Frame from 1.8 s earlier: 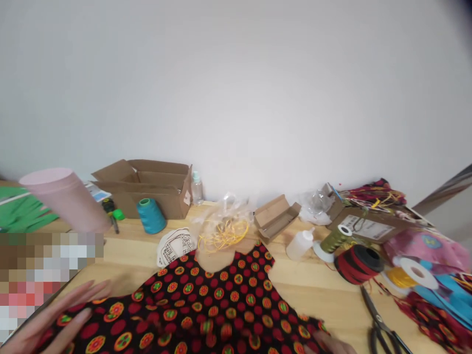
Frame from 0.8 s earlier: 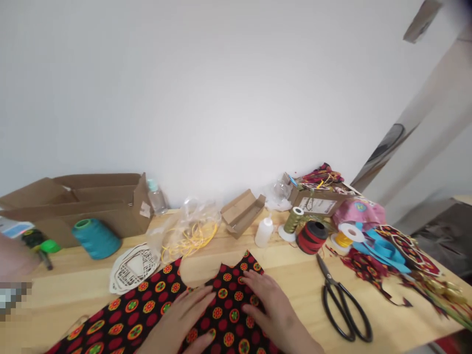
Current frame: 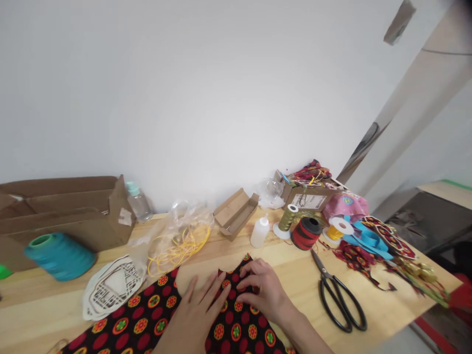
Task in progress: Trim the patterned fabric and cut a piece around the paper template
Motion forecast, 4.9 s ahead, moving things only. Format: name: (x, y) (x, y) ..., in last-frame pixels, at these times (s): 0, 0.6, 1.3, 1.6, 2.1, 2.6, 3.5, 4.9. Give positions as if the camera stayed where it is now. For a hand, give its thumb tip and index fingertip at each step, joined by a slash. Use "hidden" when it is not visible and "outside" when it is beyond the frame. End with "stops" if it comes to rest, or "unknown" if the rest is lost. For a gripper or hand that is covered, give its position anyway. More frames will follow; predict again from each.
right hand: (235, 298)/(237, 292) (236, 296)/(237, 294) (291, 259)/(290, 270) (257, 278)/(259, 288) (255, 274)/(252, 286) (344, 242)/(345, 248) (330, 263)/(330, 286) (250, 280)/(251, 288)

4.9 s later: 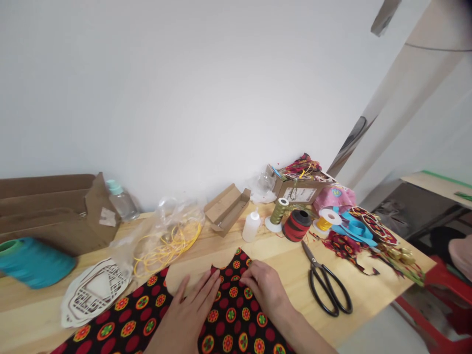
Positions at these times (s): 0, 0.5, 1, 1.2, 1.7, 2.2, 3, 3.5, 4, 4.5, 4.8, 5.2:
black fabric with red and orange circle pattern: (183, 323) (183, 320) (184, 320) (182, 320) (185, 319) (184, 317) (189, 325) (191, 326) (193, 322) (194, 318) stops
left hand: outside/(222, 281) outside/(223, 284) outside/(223, 284) outside/(224, 285) outside/(223, 284) outside/(222, 282) (208, 316)/(205, 263) outside/(226, 282) outside/(223, 276) outside/(221, 276) (222, 353)/(222, 275) (222, 334)/(219, 272)
right hand: (240, 275)/(241, 282) (240, 267)/(243, 272) (274, 241)/(271, 256) (251, 268)/(253, 276) (274, 246)/(276, 262) (260, 266)/(262, 274) (274, 318)/(273, 318) (276, 291)/(278, 308) (260, 303)/(257, 310) (292, 267)/(291, 285) (258, 306)/(255, 312) (292, 274)/(292, 283)

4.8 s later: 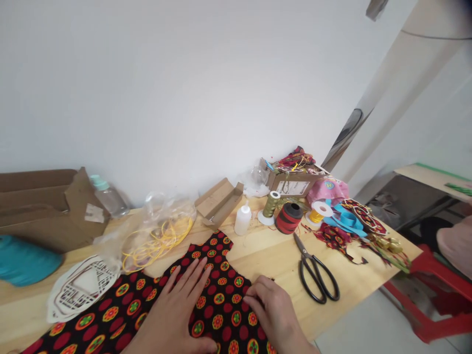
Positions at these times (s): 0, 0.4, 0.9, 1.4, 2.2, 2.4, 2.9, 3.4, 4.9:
black fabric with red and orange circle pattern: (183, 311) (182, 309) (171, 309) (173, 309) (176, 307) (179, 307) (181, 301) (179, 304) (176, 309)
left hand: (210, 343)/(212, 268) (210, 324)/(208, 265) (212, 323)/(206, 263) (212, 322)/(207, 264) (212, 322)/(207, 263) (209, 317)/(205, 259) (227, 344)/(222, 273) (227, 342)/(221, 270) (249, 323)/(237, 265)
right hand: (246, 296)/(243, 303) (279, 265)/(280, 274) (219, 255)/(218, 259) (244, 288)/(242, 294) (283, 248)/(289, 259) (320, 246)/(323, 254) (254, 286)/(249, 288) (285, 261)/(284, 273) (279, 259)/(284, 277)

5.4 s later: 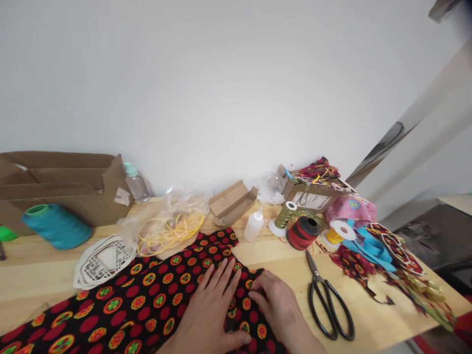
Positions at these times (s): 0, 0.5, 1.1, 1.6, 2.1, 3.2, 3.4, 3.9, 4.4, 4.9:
black fabric with red and orange circle pattern: (176, 302) (177, 300) (174, 302) (174, 302) (173, 302) (180, 299) (181, 296) (182, 294) (183, 292) (184, 290)
right hand: (255, 292)/(251, 297) (263, 287)/(264, 295) (258, 282)/(258, 288) (257, 287)/(256, 296) (252, 286)/(251, 295) (253, 303)/(249, 307) (268, 284)/(263, 294) (288, 264)/(283, 274) (272, 275)/(272, 286) (299, 267)/(295, 273)

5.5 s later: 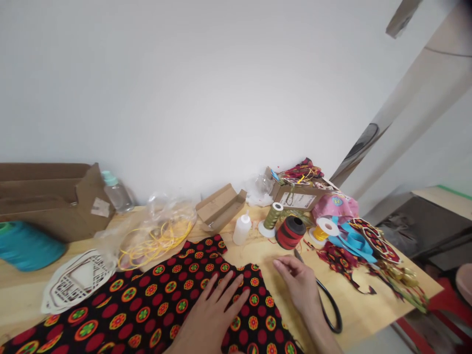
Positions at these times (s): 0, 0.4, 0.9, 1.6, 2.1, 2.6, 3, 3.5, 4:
black fabric with red and orange circle pattern: (168, 303) (165, 305) (164, 306) (167, 304) (171, 315) outside (132, 353) (141, 350) (145, 343)
left hand: outside/(251, 291) outside/(251, 291) outside/(252, 291) outside/(251, 290) outside/(250, 285) (239, 346)/(241, 296) outside/(248, 310) outside/(246, 307) outside/(245, 306)
right hand: (273, 258)/(268, 261) (270, 242)/(266, 248) (250, 257)/(250, 263) (253, 249)/(257, 258) (295, 240)/(295, 257) (275, 304)/(270, 299) (268, 324)/(265, 323) (283, 311)/(281, 320) (302, 289)/(301, 304)

